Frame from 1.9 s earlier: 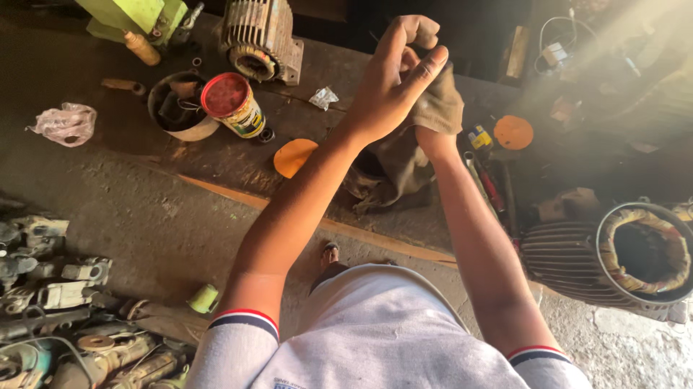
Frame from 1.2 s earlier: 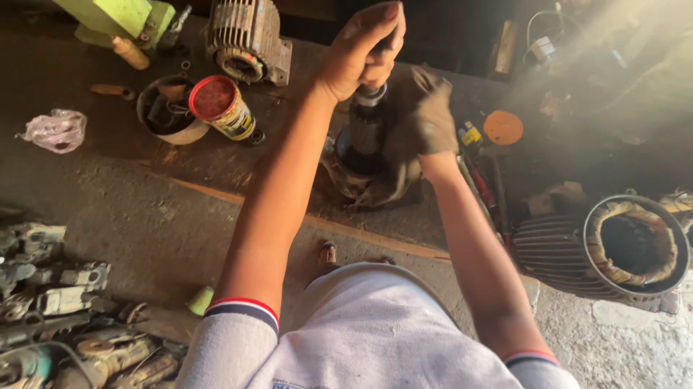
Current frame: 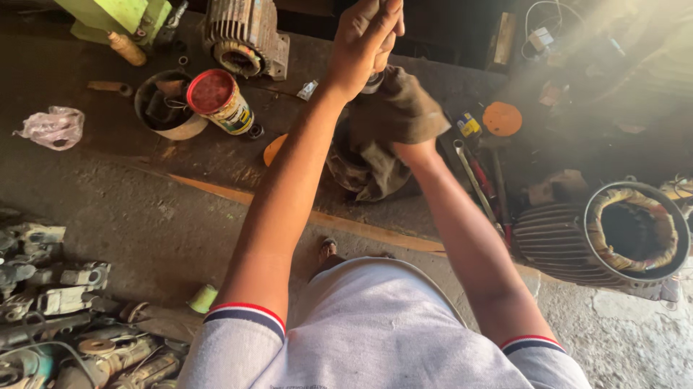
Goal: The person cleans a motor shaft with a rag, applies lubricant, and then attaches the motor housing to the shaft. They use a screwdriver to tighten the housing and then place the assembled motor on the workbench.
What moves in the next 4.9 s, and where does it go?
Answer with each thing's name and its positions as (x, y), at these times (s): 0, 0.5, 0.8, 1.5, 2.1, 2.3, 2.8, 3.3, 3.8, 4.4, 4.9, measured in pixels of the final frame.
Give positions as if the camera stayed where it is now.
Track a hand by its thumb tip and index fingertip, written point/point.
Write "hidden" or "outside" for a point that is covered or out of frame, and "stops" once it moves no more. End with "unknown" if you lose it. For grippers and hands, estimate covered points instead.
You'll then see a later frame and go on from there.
brown cloth rag: (392, 124) (507, 158) (504, 164) (408, 193) (165, 217) (178, 208) (226, 170) (212, 182) stops
motor rotor shaft with end cover: (352, 146) (352, 146) (352, 146) (352, 146) (352, 146) (352, 146) (352, 146) (326, 61) (327, 72) (266, 98) (277, 123)
round orange lid: (277, 151) (277, 151) (277, 151) (277, 151) (277, 151) (277, 151) (277, 151) (277, 151) (271, 148) (248, 147) (227, 146)
left hand: (392, 4)/(392, 32) (394, 72)/(382, 65) (467, 185)/(476, 161) (387, 184)/(386, 164) (178, 189)/(167, 182) (195, 183)/(187, 176) (268, 155)/(241, 140) (324, 136)/(312, 132) (307, 144)/(295, 138) (252, 145)/(242, 142) (249, 148)/(238, 145)
right hand: (385, 107)/(395, 83) (562, 128)/(561, 125) (545, 167)/(529, 155) (433, 220)/(433, 193) (424, 195)/(424, 173) (433, 194)/(438, 175) (442, 188)/(454, 174) (383, 182)/(395, 166) (368, 188)/(382, 162) (320, 181)/(329, 153) (371, 199)/(374, 184)

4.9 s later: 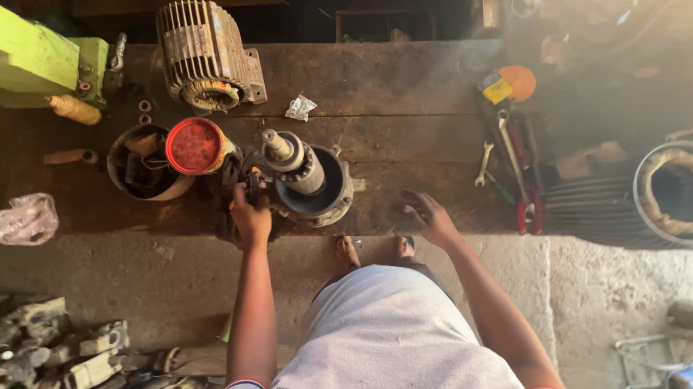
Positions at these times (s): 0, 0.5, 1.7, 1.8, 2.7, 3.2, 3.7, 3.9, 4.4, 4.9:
motor rotor shaft with end cover: (304, 177) (296, 166) (292, 158) stops
small finned motor housing: (206, 56) (206, 56) (206, 56) (206, 56) (210, 66) (286, 80) (347, 93) (346, 86) (370, 109) (405, 130)
crumpled silver foil wrapper: (300, 108) (300, 108) (300, 108) (300, 108) (300, 108) (339, 99) (388, 104) (414, 164) stops
left hand: (264, 188)/(251, 186) (265, 194)/(242, 191) (200, 132)/(193, 123) (195, 89)/(182, 78) (200, 32)/(154, 35) (285, 56)/(254, 27) outside outside (340, 78)/(327, 62) (384, 81)/(374, 87)
right hand: (407, 212)/(405, 194) (445, 212)/(444, 210) (439, 205)/(442, 203) (442, 204)/(447, 199) (430, 205)/(441, 194) (430, 204)/(441, 193) (366, 81)/(387, 51) (366, 76)/(380, 50) (396, 117)/(403, 108) (426, 173)/(433, 145)

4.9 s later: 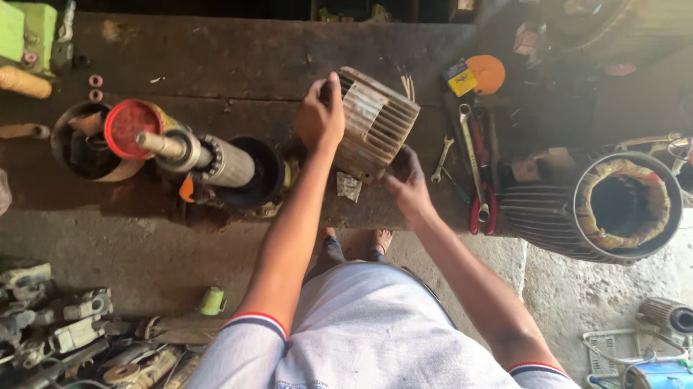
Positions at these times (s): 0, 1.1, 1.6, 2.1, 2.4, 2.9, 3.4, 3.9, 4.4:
small finned motor housing: (370, 124) (367, 123) (367, 95) (368, 89) (369, 87) (370, 83) (368, 84) stops
left hand: (336, 79)/(330, 82) (380, 162)/(389, 112) (365, 55)/(363, 28) (338, 32)/(362, 29) (346, 29)/(346, 20) (350, 38)/(351, 21) (350, 43)/(362, 34) (366, 61)/(368, 52) (366, 66)/(362, 47)
right hand: (384, 176)/(394, 145) (401, 168)/(392, 125) (393, 69)/(384, 33) (415, 51)/(386, 33) (410, 50)/(389, 29) (369, 126)/(365, 103) (373, 125)/(361, 95) (369, 152)/(378, 141) (364, 101)/(357, 100)

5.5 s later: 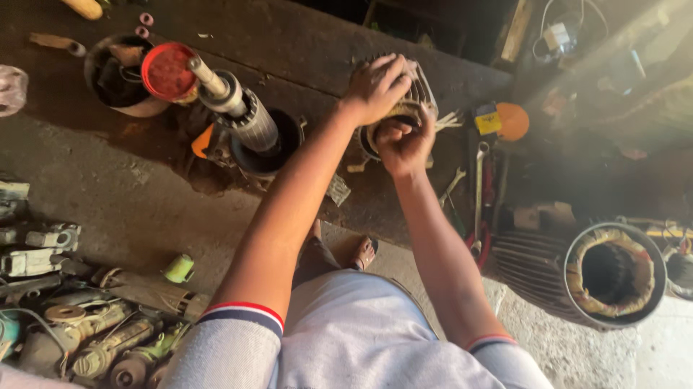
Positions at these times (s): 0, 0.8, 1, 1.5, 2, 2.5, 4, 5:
small finned motor housing: (398, 103) (400, 108) (404, 105) (404, 109) (403, 116) (408, 113) (401, 115) (403, 109)
left hand: (406, 83)/(406, 73) (406, 84)/(413, 74) (409, 90)/(415, 79) (411, 91)/(417, 77) (412, 90)/(415, 83) (412, 93)/(417, 82) (408, 81)/(411, 76) (408, 86)/(411, 77)
right hand: (426, 121)/(413, 123) (436, 126)/(415, 123) (436, 119)/(421, 130) (435, 126)/(413, 125) (430, 135)/(410, 130) (435, 133)/(417, 141) (370, 179)/(386, 144) (393, 164)/(394, 155)

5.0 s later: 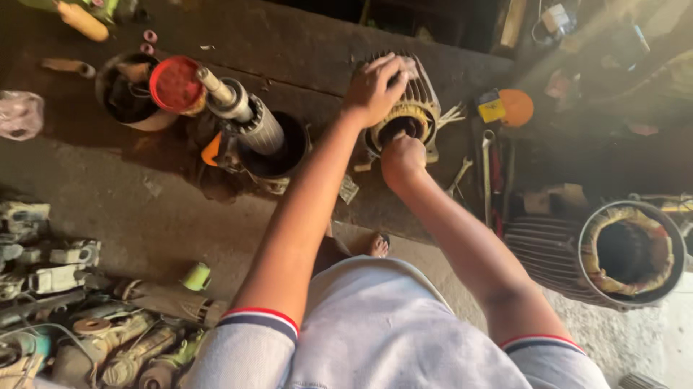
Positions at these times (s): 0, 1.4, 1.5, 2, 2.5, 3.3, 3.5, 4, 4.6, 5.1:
right hand: (394, 159)/(394, 150) (379, 142)/(377, 139) (400, 124)/(395, 125) (429, 116)/(410, 119) (426, 122)/(408, 119) (416, 124)/(413, 135) (422, 124)/(414, 128) (414, 121)/(407, 127) (416, 124)/(409, 129) (420, 117)/(406, 123)

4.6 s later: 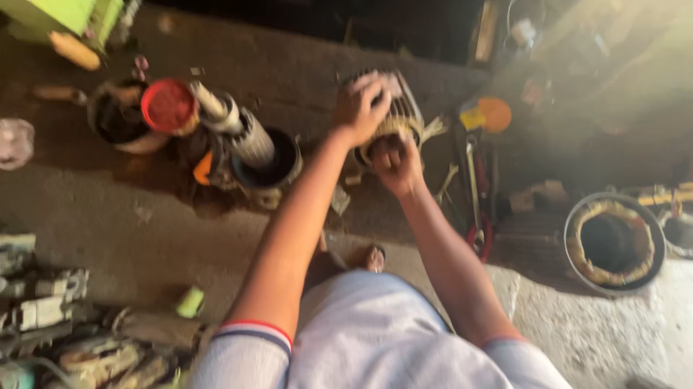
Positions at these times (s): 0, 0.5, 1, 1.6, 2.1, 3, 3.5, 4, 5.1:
right hand: (402, 133)/(395, 139) (405, 126)/(392, 133) (398, 125)/(390, 135) (362, 188)/(374, 151) (384, 171)/(380, 158) (384, 190)/(377, 164) (379, 177)/(377, 154) (426, 194)/(422, 180) (419, 202)/(425, 179)

